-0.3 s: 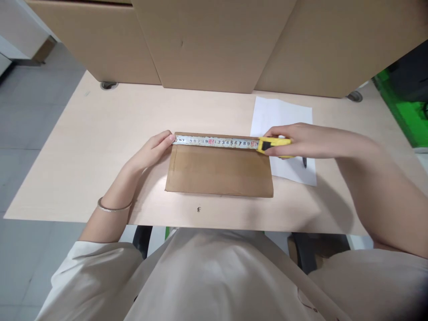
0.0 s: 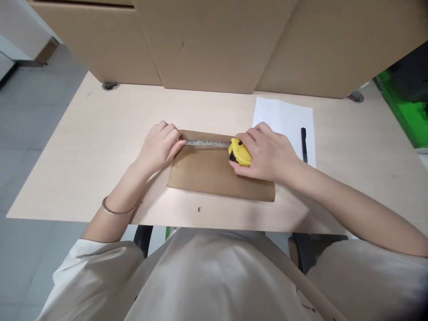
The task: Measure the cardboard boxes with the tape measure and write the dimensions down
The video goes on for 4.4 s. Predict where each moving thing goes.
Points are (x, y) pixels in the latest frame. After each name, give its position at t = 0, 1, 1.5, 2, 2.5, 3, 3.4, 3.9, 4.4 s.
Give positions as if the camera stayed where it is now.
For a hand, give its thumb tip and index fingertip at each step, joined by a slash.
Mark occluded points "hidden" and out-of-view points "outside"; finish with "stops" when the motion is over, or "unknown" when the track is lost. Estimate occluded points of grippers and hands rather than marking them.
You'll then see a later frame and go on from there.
yellow tape measure: (241, 152) (230, 152) stops
black pen: (304, 146) (304, 151) (305, 154) (309, 159) (310, 160) (310, 162) (309, 158) (311, 156) (312, 155)
left hand: (187, 140)/(180, 144) (187, 146)/(192, 131) stops

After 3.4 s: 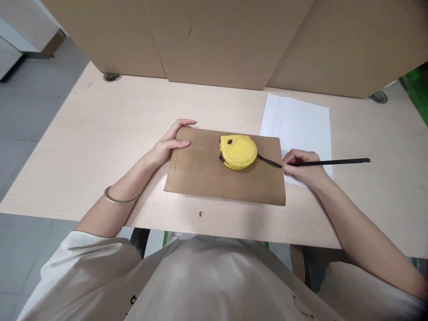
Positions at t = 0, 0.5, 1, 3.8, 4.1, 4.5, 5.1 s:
small brown cardboard box: (226, 165) (226, 165) (226, 165) (224, 151) (237, 155) (238, 162) (238, 162)
yellow tape measure: (238, 152) (238, 152) (238, 152) (298, 91) (279, 89) (306, 83) (296, 75)
black pen: (326, 162) (330, 160) (330, 160) hidden hidden (299, 154) (299, 154)
right hand: (273, 165)/(286, 168) (275, 164)/(289, 169) (275, 166)/(290, 169) (341, 66)/(272, 82) (289, 80)/(251, 84) (302, 87)/(284, 67) (259, 51)/(259, 88)

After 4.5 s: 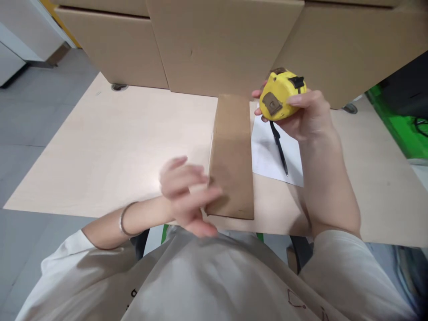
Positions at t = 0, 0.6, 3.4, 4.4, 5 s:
small brown cardboard box: (232, 156) (232, 156) (225, 177) stops
yellow tape measure: (282, 95) (270, 92) (251, 128) (236, 129) (224, 130)
left hand: (231, 216)/(218, 191) (239, 84)/(232, 102) (208, 146)/(201, 147) (199, 126)/(205, 132) (202, 130)/(203, 129)
right hand: (280, 98)/(267, 83) (245, 73)/(248, 98) (227, 127)/(240, 135) (215, 130)/(226, 135) (203, 129)/(211, 130)

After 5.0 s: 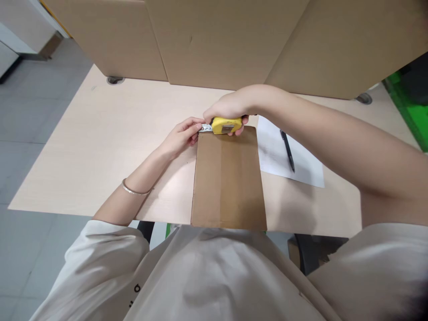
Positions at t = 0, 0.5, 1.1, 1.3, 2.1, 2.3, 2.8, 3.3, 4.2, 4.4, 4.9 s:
small brown cardboard box: (228, 177) (228, 177) (228, 177) (228, 177) (227, 175) (218, 162) (226, 159) stops
yellow tape measure: (227, 126) (260, 120) (275, 128) (276, 129) (271, 128) (278, 128) (312, 186) (278, 144) (264, 133) (293, 135) (295, 136)
left hand: (204, 127)/(205, 126) (205, 127)/(207, 127) (205, 127)/(206, 127) (205, 127)/(206, 127) (196, 230)/(190, 180) (178, 192)/(177, 175) (182, 139)/(179, 127) (172, 115)/(188, 131) (187, 133)/(188, 132) stops
right hand: (204, 125)/(213, 127) (237, 122)/(247, 131) (252, 124)/(261, 138) (253, 128)/(261, 139) (265, 116)/(256, 134) (272, 113)/(266, 128) (300, 166)/(290, 182) (249, 138)/(263, 150) (239, 130)/(254, 143) (267, 128)/(279, 145) (272, 130)/(275, 144)

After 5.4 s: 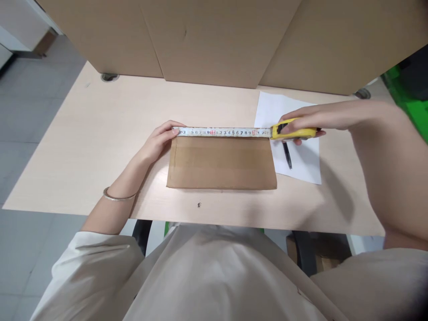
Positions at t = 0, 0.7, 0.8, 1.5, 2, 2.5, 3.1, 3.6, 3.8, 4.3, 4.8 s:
yellow tape measure: (294, 130) (232, 144) stops
black pen: (286, 152) (286, 152) (286, 152) (300, 132) (316, 157) (316, 161) (319, 160) (319, 163) (317, 160) (320, 160) (291, 147)
left hand: (181, 129)/(183, 129) (201, 200)/(200, 195) (217, 217)/(225, 229) (222, 190)/(240, 188) (249, 201)/(272, 201) (245, 200)/(269, 200) stops
right hand: (274, 131)/(287, 137) (214, 154)/(223, 132) (212, 152)/(222, 122) (288, 140)/(291, 149) (265, 160)/(281, 159) (267, 164)/(281, 165) (269, 163)/(284, 164) (267, 164)/(286, 166) (267, 165)/(283, 166) (267, 165)/(286, 166) (280, 153)/(299, 164)

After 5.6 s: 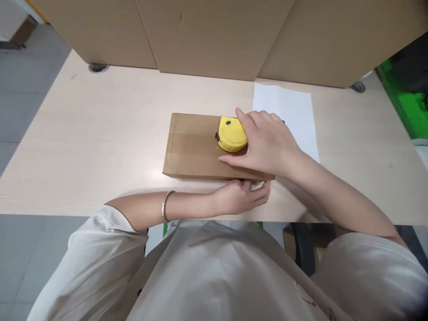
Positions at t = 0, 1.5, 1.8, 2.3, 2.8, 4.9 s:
small brown cardboard box: (219, 147) (229, 149) (230, 148) (236, 146) (236, 146) (204, 146)
yellow tape measure: (233, 134) (268, 87) (288, 62) (288, 81) (283, 69) (297, 81)
left hand: (247, 192)/(266, 190) (229, 217)/(235, 215) (226, 206)/(236, 207) (244, 58)/(224, 84) (212, 42)/(204, 65) (196, 104)/(198, 75)
right hand: (221, 155)/(230, 116) (295, 59)/(262, 76) (308, 40)/(273, 52) (284, 75)/(256, 93) (255, 34)/(256, 74) (284, 58)/(279, 77)

